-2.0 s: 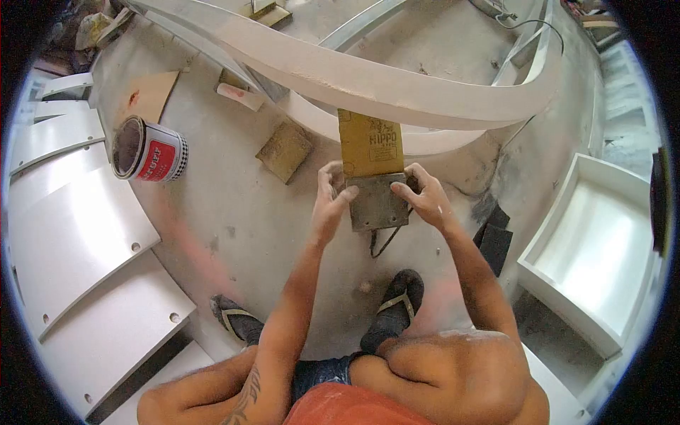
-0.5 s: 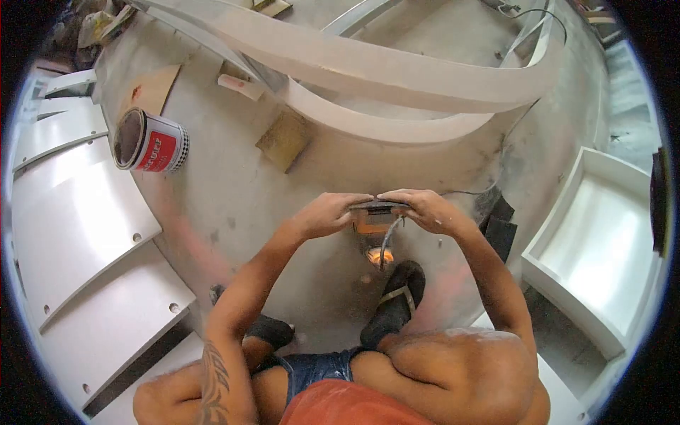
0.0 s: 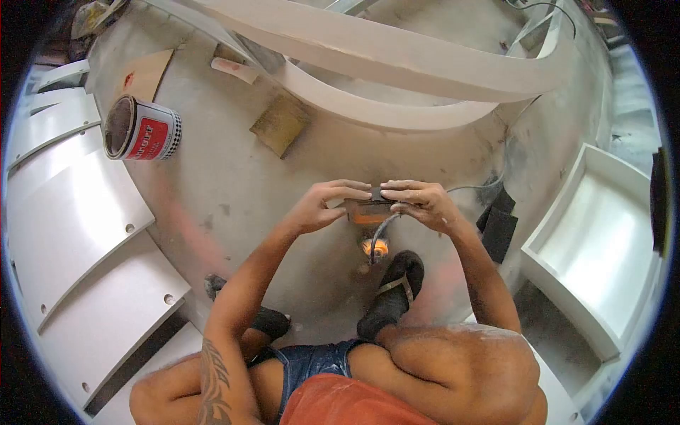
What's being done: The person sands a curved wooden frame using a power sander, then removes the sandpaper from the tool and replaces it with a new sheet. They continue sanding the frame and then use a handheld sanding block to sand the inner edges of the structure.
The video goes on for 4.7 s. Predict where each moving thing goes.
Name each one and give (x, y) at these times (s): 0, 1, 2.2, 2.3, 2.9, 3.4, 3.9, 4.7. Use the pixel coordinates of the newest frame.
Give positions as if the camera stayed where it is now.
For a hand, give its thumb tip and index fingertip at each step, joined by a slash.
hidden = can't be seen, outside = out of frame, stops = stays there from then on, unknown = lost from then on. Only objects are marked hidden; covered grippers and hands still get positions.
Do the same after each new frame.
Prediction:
left hand: (356, 209)/(370, 192) (361, 199)/(364, 186) (341, 202)/(363, 182) (343, 204)/(366, 183) (343, 205)/(368, 188) (346, 205)/(371, 190) (349, 205)/(368, 192) (386, 204)/(397, 187)
right hand: (395, 206)/(384, 189) (390, 197)/(387, 187) (372, 198)/(383, 190) (374, 199)/(386, 191) (391, 202)/(386, 189) (397, 201)/(390, 189) (402, 208)/(391, 190) (402, 215)/(403, 224)

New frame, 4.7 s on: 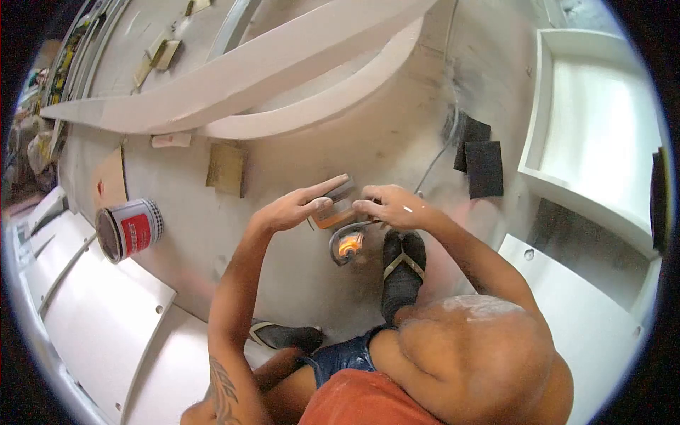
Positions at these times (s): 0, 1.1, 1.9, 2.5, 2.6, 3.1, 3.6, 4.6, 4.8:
orange and grey power sander: (339, 218) (343, 214) (340, 215) (338, 214) (338, 215) (341, 217) (307, 211) (112, 258) (130, 242)
right hand: (358, 203)/(368, 208) (360, 203)/(366, 201) (362, 202)/(342, 172) (356, 198)/(351, 170) (363, 211)/(363, 193) (416, 301)/(428, 282) (430, 285)/(443, 272) (111, 296)/(99, 192) (114, 273)/(115, 177)

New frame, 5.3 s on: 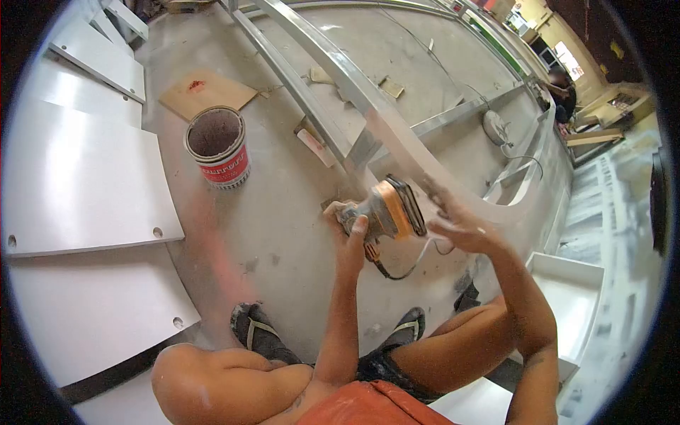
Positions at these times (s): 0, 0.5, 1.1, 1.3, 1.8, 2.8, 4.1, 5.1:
orange and grey power sander: (382, 211) (374, 189) (389, 176) (379, 154) (393, 178) (409, 195) (433, 212) (426, 208)
left hand: (362, 214)/(345, 202) (360, 195)/(337, 180) (382, 178)/(356, 169) (369, 149)/(346, 144) (391, 182)/(364, 171) (409, 208)/(388, 192) (439, 232)/(418, 216) (431, 227)/(412, 211)
right hand: (423, 222)/(429, 174) (458, 197)/(464, 189) (454, 213)/(465, 189) (455, 214)/(465, 188) (454, 214)/(463, 186) (464, 218)/(462, 187) (476, 229)/(475, 195) (476, 228)/(475, 197)

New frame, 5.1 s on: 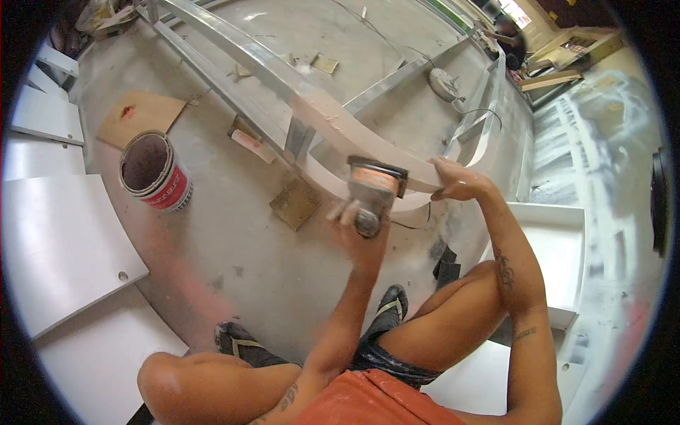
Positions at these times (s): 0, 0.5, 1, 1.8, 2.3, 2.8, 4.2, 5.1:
orange and grey power sander: (373, 191) (372, 190) (339, 168) (365, 183) (317, 143) (406, 205) (438, 207) (344, 168)
left hand: (383, 210)/(357, 200) (381, 209)/(354, 197) (345, 182)/(314, 165) (373, 203)/(349, 186) (317, 154)/(284, 134) (420, 224)/(399, 215) (456, 237)/(440, 223) (349, 180)/(315, 167)
right hand: (436, 198)/(430, 165) (452, 200)/(444, 166) (452, 198)/(445, 166) (453, 198)/(448, 170) (453, 198)/(445, 169) (455, 197)/(445, 166) (474, 191)/(464, 163) (462, 185)/(455, 163)

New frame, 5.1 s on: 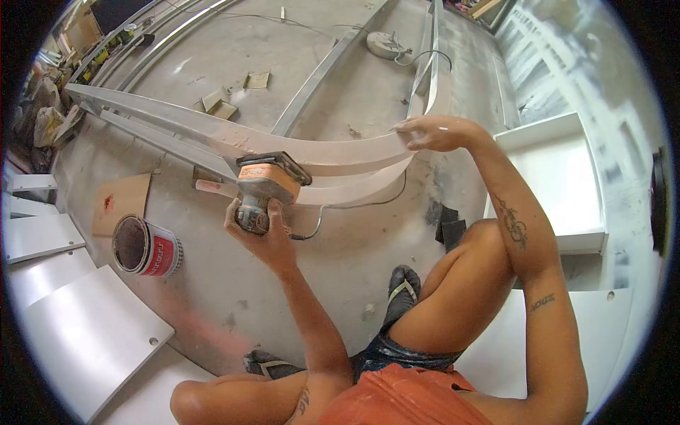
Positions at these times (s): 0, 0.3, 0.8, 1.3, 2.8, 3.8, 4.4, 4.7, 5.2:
orange and grey power sander: (266, 188) (315, 193) (359, 195) (249, 182) (206, 169) (211, 174) (216, 176) stops
left hand: (273, 198)/(240, 199) (332, 205)/(296, 211) (391, 209)/(354, 209) (248, 195)/(223, 195) (205, 177)/(186, 176) (210, 186)/(190, 180) (214, 188)/(194, 183) stops
right hand: (411, 146)/(397, 126) (410, 145)/(396, 126) (415, 144)/(399, 124) (394, 158)/(378, 131) (349, 144)/(353, 140) (343, 155)/(345, 149) (340, 155)/(342, 150) (336, 150)/(340, 145) (333, 152)/(340, 148)

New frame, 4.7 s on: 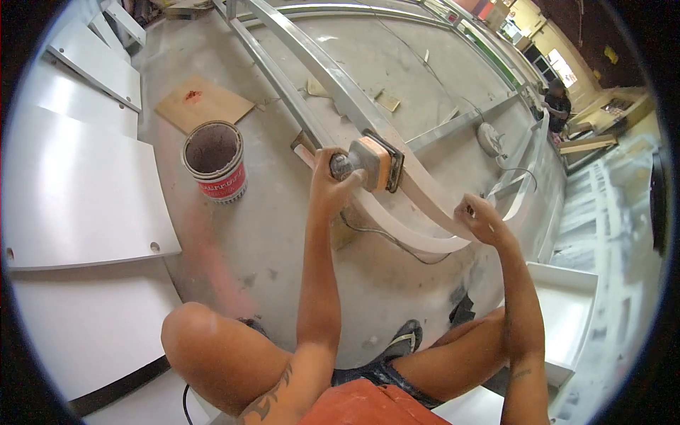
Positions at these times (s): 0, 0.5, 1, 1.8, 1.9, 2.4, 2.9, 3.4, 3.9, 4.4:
left hand: (359, 169)/(344, 152) (361, 174)/(348, 155) (364, 172)/(348, 153) (354, 175)/(345, 152) (354, 178)/(347, 155) (356, 181)/(347, 157) (351, 176)/(339, 156) (352, 182)/(341, 163) (351, 180)/(342, 160) (350, 176)/(339, 156)
right hand: (460, 209)/(464, 208) (458, 209)/(463, 209) (458, 208)/(462, 209) (458, 208)/(462, 209) (457, 207)/(463, 210) (457, 207)/(460, 209) (456, 208)/(462, 209) (428, 213)/(440, 182) stops

